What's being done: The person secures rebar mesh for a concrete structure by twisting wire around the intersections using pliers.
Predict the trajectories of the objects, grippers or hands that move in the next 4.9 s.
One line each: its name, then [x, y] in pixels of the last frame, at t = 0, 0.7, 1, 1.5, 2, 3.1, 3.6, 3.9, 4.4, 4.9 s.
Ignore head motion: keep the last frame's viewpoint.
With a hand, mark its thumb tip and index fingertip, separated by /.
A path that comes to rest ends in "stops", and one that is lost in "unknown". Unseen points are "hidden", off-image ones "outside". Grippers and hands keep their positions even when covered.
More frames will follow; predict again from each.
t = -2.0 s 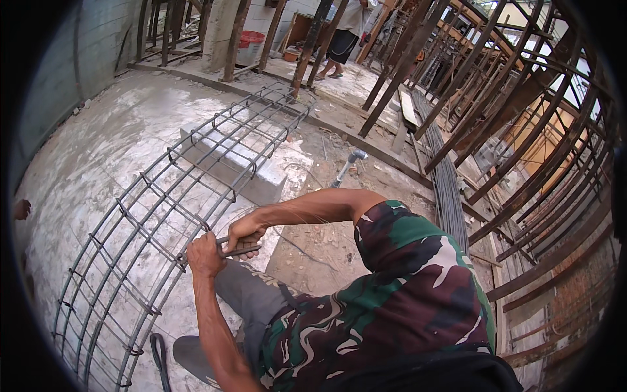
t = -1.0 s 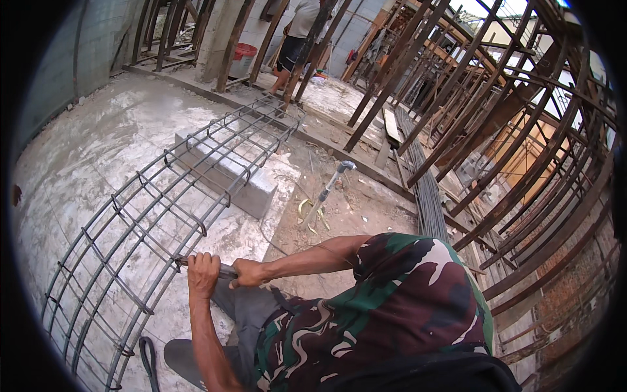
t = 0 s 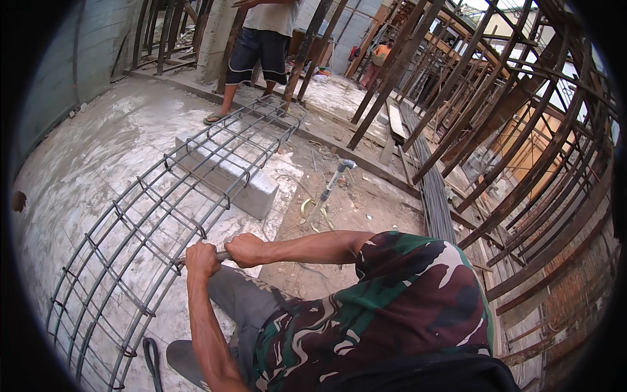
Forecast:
steel tying pliers: [216, 258] [218, 268] [219, 263] [217, 255] [217, 269] [198, 286] [200, 302] [201, 301] [207, 301] [242, 298]
thin tie wire strand: hidden hidden hidden hidden hidden [184, 300] [175, 310] [182, 307] [171, 315] [126, 310]
left hand: [212, 259]/[210, 256] [212, 268]/[212, 263] [218, 265]/[215, 256] [214, 254]/[214, 252] [216, 269]/[217, 262] [182, 303]/[175, 297] [176, 304]/[164, 319] [181, 304]/[181, 304] [167, 310]/[169, 310] [112, 309]/[114, 304]
right hand: [238, 258]/[239, 252] [232, 278]/[237, 272] [230, 280]/[236, 278] [233, 253]/[234, 243] [234, 274]/[234, 273] [209, 297]/[225, 305] [215, 314]/[232, 319] [215, 313]/[230, 319] [228, 314]/[210, 306] [261, 302]/[260, 294]

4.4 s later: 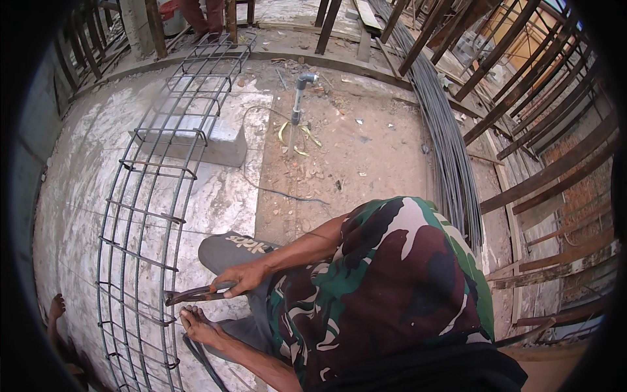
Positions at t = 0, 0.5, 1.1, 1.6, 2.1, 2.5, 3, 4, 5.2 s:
steel tying pliers: [204, 293] [241, 265] [263, 211] [267, 215] stops
thin tie wire strand: [186, 312] [146, 339] [168, 318] [174, 322] [192, 316] [211, 328] [205, 281] [237, 269] [172, 228]
left hand: [180, 311]/[184, 307] [136, 348]/[136, 340] [158, 321]/[162, 313] [161, 328]/[168, 321] [176, 331]/[180, 321] [188, 346]/[194, 338] [191, 286]/[197, 278] [222, 270]/[229, 263] [166, 228]/[165, 247]
right hand: [226, 298]/[209, 294] [260, 262]/[257, 253] [242, 206]/[248, 199] [189, 318]/[192, 312] [214, 301]/[203, 302] [237, 300]/[217, 316] [282, 237]/[267, 235] [243, 276]/[237, 267] [254, 201]/[252, 202]

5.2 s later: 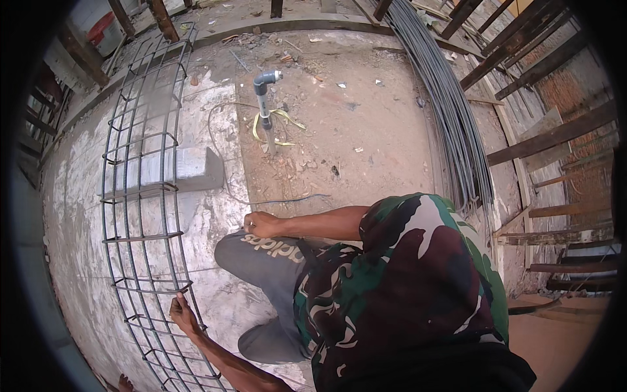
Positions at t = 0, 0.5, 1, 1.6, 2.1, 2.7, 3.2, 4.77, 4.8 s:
left hand: [177, 292]/[184, 308] [173, 288]/[180, 293] [178, 288]/[183, 301] [175, 290]/[181, 300] [175, 290]/[181, 296] [179, 293]/[184, 298] [166, 296]/[159, 297] [157, 311]/[163, 303] [158, 311]/[164, 303]
right hand: [249, 230]/[248, 230] [223, 261]/[222, 259] [247, 261]/[247, 259] [256, 229]/[256, 231] [231, 249]/[231, 248] [210, 266]/[212, 267] [181, 282]/[180, 284] [183, 297]/[168, 280] [183, 297]/[169, 280]

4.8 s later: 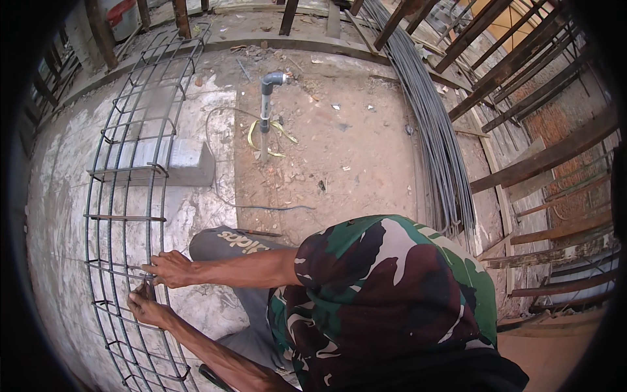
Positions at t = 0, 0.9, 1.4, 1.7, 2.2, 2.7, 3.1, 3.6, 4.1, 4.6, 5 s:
thin tie wire strand: [145, 280] [162, 280] [159, 279] [161, 278] [153, 283] [147, 282] [145, 283] [151, 279] [153, 269] [148, 283] [147, 276]
left hand: [129, 295]/[137, 288] [161, 290]/[162, 283] [156, 278]/[155, 276] [165, 279]/[167, 276] [147, 280]/[157, 286] [144, 280]/[151, 283] [139, 285]/[141, 284] [151, 282]/[148, 282] [165, 271]/[151, 268] [155, 276]/[148, 283] [152, 273]/[149, 275]
right hand: [158, 285]/[146, 265] [163, 280]/[157, 267] [163, 281]/[160, 267] [165, 274]/[164, 266] [159, 280]/[159, 271] [160, 280]/[160, 272] [159, 282]/[158, 274] [162, 278]/[158, 272] [161, 268]/[164, 265] [152, 278]/[148, 272] [138, 273]/[136, 270]

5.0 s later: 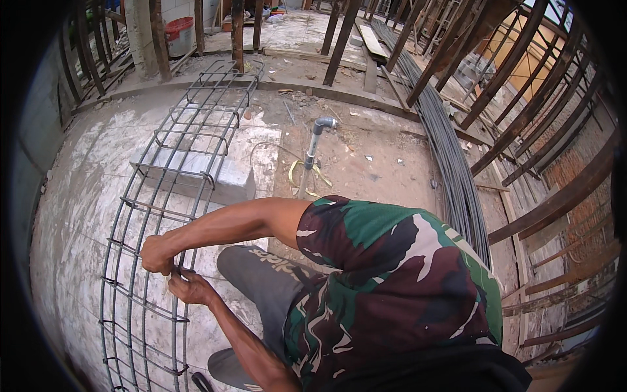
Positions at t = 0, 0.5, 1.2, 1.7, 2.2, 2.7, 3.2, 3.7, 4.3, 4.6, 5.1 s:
steel tying pliers: hidden hidden [295, 259] [281, 258] [283, 258] [249, 250] [182, 235] [169, 247] [170, 251] [184, 236] [210, 249]
thin tie wire strand: [171, 271] [176, 268] [185, 280] [167, 265] [159, 269] [160, 270] [171, 278] [176, 274] [181, 279] [187, 271] [188, 276]
left hand: [178, 269]/[174, 270] [173, 269]/[170, 273] [172, 269]/[167, 273] [172, 277]/[167, 277] [164, 263]/[158, 277] [165, 275]/[161, 276] [164, 278]/[171, 278] [166, 279]/[173, 272] [175, 278]/[181, 274] [200, 269]/[188, 258] [214, 272]/[198, 263]
right hand: [162, 266]/[161, 263] [193, 261]/[189, 258] [222, 309]/[217, 308] [244, 284]/[238, 281] [273, 262]/[266, 258] [270, 256]/[262, 253] [190, 230]/[185, 219] [178, 243]/[162, 233] [179, 248]/[171, 244] [188, 253]/[188, 243] [204, 269]/[217, 262]

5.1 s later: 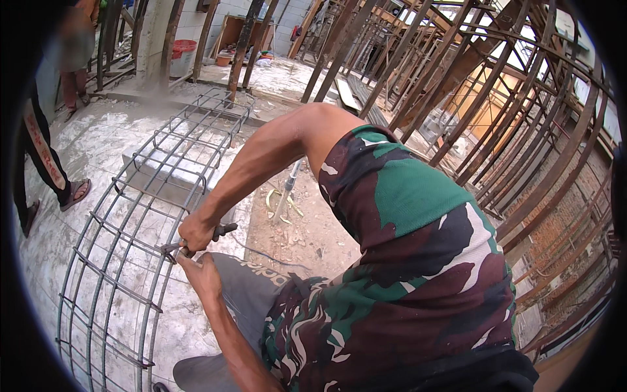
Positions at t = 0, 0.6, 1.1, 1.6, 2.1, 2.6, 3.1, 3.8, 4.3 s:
steel tying pliers: [198, 240] [201, 241] [195, 237] [200, 230] [193, 224] [195, 217] [189, 208] [188, 211] [234, 261]
thin tie wire strand: [176, 255] [172, 240] hidden hidden hidden hidden hidden hidden hidden
left hand: [204, 254]/[188, 245] [195, 250]/[183, 228] [189, 229]/[185, 228] [194, 221]/[191, 221] [198, 227]/[189, 217] [190, 216]/[184, 217] [186, 217]/[178, 209] [187, 209]/[181, 215] [234, 265]/[225, 263]
right hand: [194, 251]/[207, 248] [208, 245]/[215, 242] [196, 243]/[209, 240] [225, 226]/[214, 211] [217, 219]/[215, 211] [198, 226]/[214, 226] [209, 208]/[193, 182] [203, 202]/[201, 193] [246, 269]/[260, 253]

